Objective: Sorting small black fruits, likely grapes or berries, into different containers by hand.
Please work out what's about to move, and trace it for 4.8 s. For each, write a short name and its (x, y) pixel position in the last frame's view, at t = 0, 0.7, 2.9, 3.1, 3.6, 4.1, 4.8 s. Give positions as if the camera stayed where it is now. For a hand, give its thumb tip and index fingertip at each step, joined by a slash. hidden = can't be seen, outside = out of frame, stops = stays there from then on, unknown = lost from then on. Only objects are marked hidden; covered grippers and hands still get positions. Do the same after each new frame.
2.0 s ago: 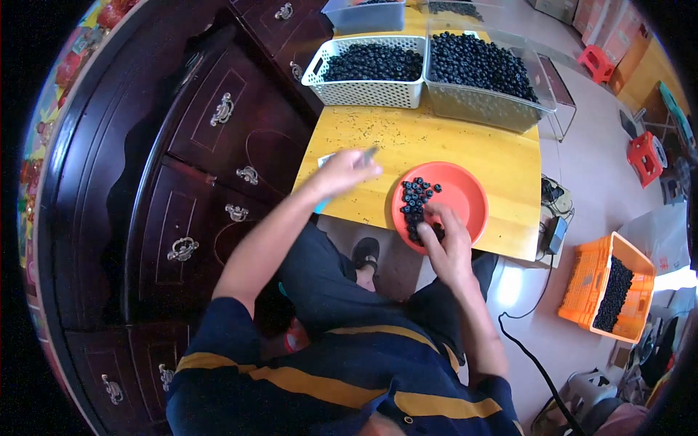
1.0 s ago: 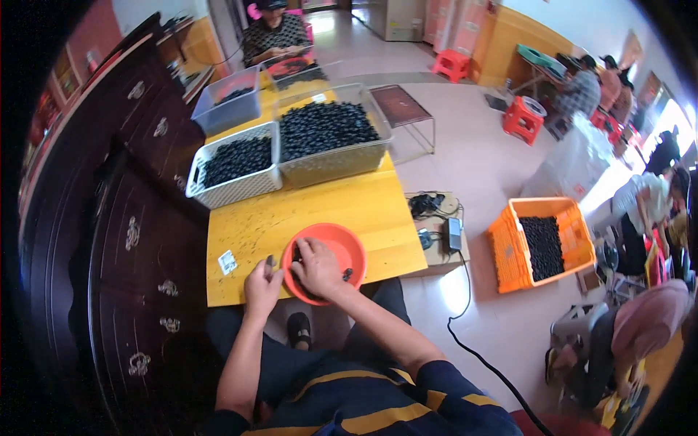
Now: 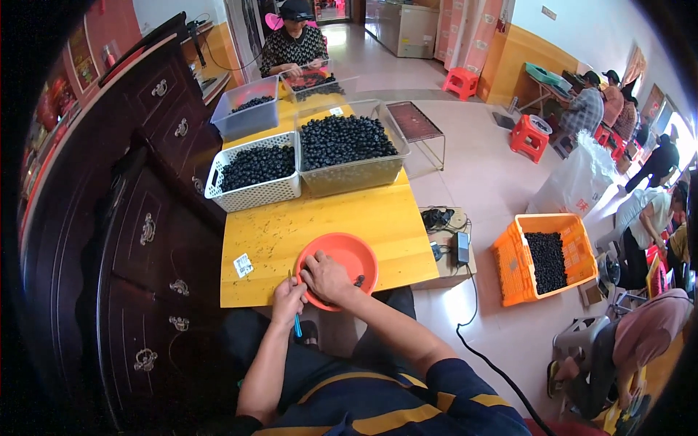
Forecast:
small knife with blue handle: (296, 314) (297, 316) (296, 351) (297, 349) (307, 328) (301, 337) (310, 335)
handful of small black berries: (312, 275) (313, 281) (323, 337) (322, 334) (334, 337) stops
left hand: (304, 284)/(303, 284) (305, 284)/(305, 285) (315, 327)/(321, 319) (310, 322)/(315, 316) (316, 328)/(317, 317) (321, 331)/(319, 323) (327, 326)/(323, 315)
right hand: (303, 274)/(311, 265) (307, 270)/(318, 265) (317, 314)/(297, 319) (317, 311)/(302, 322) (326, 315)/(322, 325) (325, 320)/(322, 330) (332, 313)/(327, 324)

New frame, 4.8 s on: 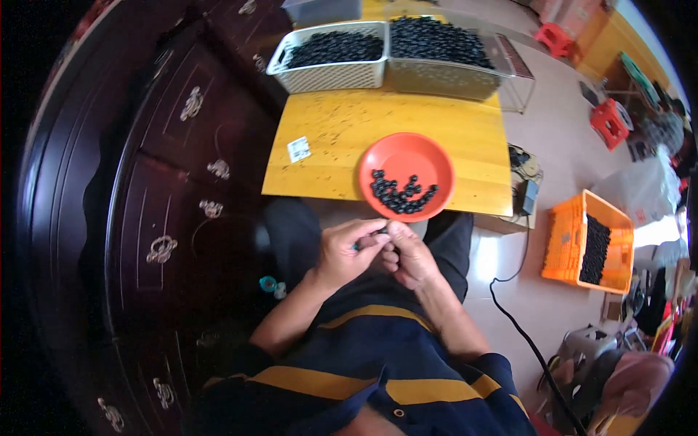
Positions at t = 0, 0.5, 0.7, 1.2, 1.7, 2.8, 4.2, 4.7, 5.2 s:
small knife with blue handle: (362, 242) (360, 248) (364, 243) (364, 241) (370, 246) (368, 233) (354, 254) (368, 264) (366, 261)
handful of small black berries: (395, 253) (390, 252) (391, 251) (394, 251) (396, 251) (392, 255) (377, 258) (388, 249) (386, 250)
left hand: (384, 236)/(384, 221) (380, 239)/(379, 229) (381, 235)/(378, 223) (383, 234)/(384, 221) (386, 232)/(385, 229) (391, 241)/(366, 234) (375, 270)/(373, 252) (380, 266)/(381, 250) (374, 263)/(375, 253)
right hand: (393, 222)/(384, 234) (394, 219)/(385, 235) (394, 219)/(380, 231) (394, 219)/(381, 232) (399, 218)/(388, 229) (390, 219)/(384, 233) (377, 234)/(364, 235) (391, 231)/(383, 233) (388, 230)/(380, 233)

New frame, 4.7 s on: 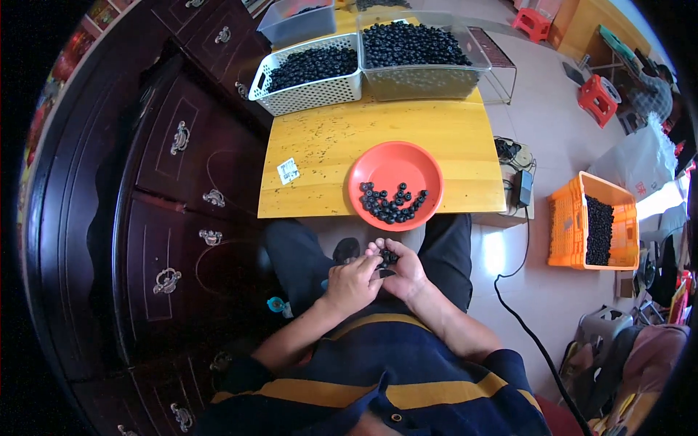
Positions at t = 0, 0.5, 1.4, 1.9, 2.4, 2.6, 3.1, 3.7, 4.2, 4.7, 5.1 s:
small knife with blue handle: (369, 275) (366, 272) (347, 282) (349, 268) (348, 269) (351, 266) (356, 254) stops
handful of small black berries: (387, 258) (385, 259) (380, 270) stops
left hand: (380, 275)/(380, 260) (374, 273)/(374, 264) (361, 249)/(366, 249) (373, 262)/(370, 250) (366, 258)/(365, 248) (371, 258)/(364, 255) (378, 262)/(358, 247) (379, 262)/(357, 254) (376, 260)/(355, 251) (376, 261)/(354, 254) (372, 260)/(359, 249)
right hand: (389, 240)/(380, 242) (385, 239)/(378, 243) (374, 246)/(371, 255) (380, 243)/(365, 253) (379, 245)/(376, 255) (382, 242)/(378, 252) (382, 243)/(380, 255) (378, 246)/(377, 259) (377, 244)/(374, 250) (376, 246)/(371, 253) (374, 250)/(368, 254)

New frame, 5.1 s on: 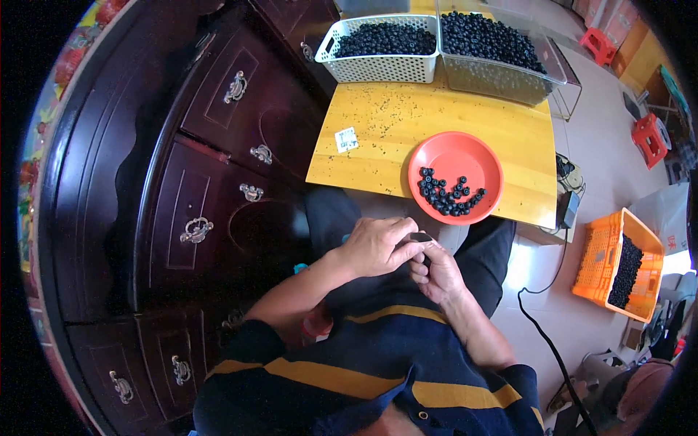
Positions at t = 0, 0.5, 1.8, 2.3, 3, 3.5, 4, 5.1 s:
small knife with blue handle: (406, 237) (359, 91) (399, 245) (394, 252) (395, 263) (393, 252) (401, 258) (330, 63)
handful of small black berries: (426, 263) (425, 257) (418, 267) (429, 266) (430, 269) (430, 271) (431, 277) (431, 259)
small black berry: hidden hidden hidden (417, 241) (422, 246) (420, 251) (419, 261) hidden
left hand: (421, 249)/(409, 235) (383, 98)/(364, 99) (414, 251)/(406, 245) (413, 246)/(414, 236) (416, 252)/(421, 239) (419, 258)/(406, 243) (423, 273)/(404, 251) (357, 71)/(344, 63)
right hand: (422, 238)/(415, 241) (425, 240)/(411, 238) (419, 240)/(406, 247) (425, 239)/(417, 244) (431, 241)/(420, 245) (431, 244)/(422, 252) (427, 253)/(421, 260) (432, 240)/(420, 239)

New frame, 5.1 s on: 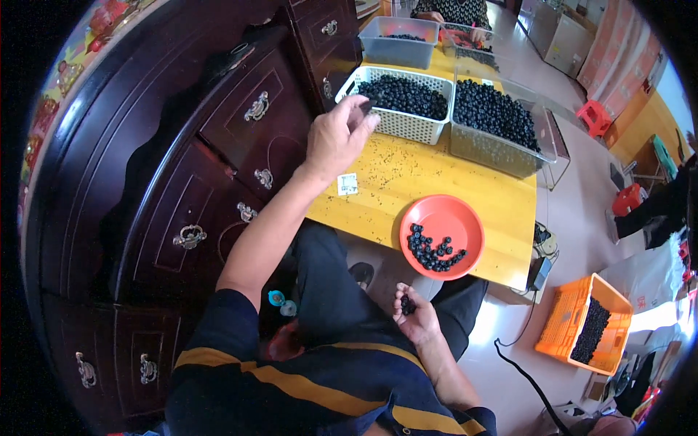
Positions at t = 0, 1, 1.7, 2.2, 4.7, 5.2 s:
small knife with blue handle: (360, 112) (382, 298) (376, 301) (384, 295) (391, 293) (392, 292)
handful of small black berries: (408, 305) (394, 310) (394, 314) (395, 309) (409, 318) (410, 318)
left hand: (382, 127)/(371, 115) (389, 304)/(394, 292) (394, 305)/(390, 296) (395, 297)/(391, 290) (406, 309)/(388, 294) (407, 307)/(388, 294)
right hand: (411, 289)/(401, 287) (399, 296)/(389, 289) (395, 299)/(387, 293) (403, 291)/(394, 289) (409, 300)/(401, 292) (409, 296)/(402, 298)

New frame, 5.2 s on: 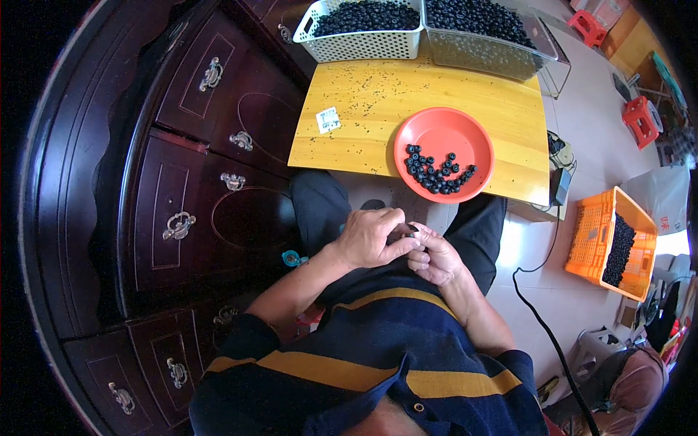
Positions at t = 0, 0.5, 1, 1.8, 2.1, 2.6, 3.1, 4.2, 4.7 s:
small knife with blue handle: (397, 228) (397, 227) (398, 226) (400, 223) (402, 225) (392, 228) (358, 152) (371, 254) (369, 264)
handful of small black berries: (423, 254) (423, 253) (423, 251) (424, 251) (424, 251) (423, 249) (410, 247) (412, 253) hidden
left hand: (417, 242)/(394, 230) (417, 243)/(393, 228) (417, 240)/(394, 229) (421, 237)/(398, 225) (419, 237)/(397, 228) (412, 230)/(404, 217) (376, 150)/(362, 147) (408, 241)/(400, 239) (407, 243)/(409, 239)
right hand: (418, 229)/(411, 232) (418, 230)/(402, 226) (418, 226)/(409, 229) (422, 222)/(416, 225) (423, 220)/(419, 225) (425, 217)/(417, 227) (413, 227)/(402, 229) (409, 232)/(398, 233) (409, 228)/(393, 232)

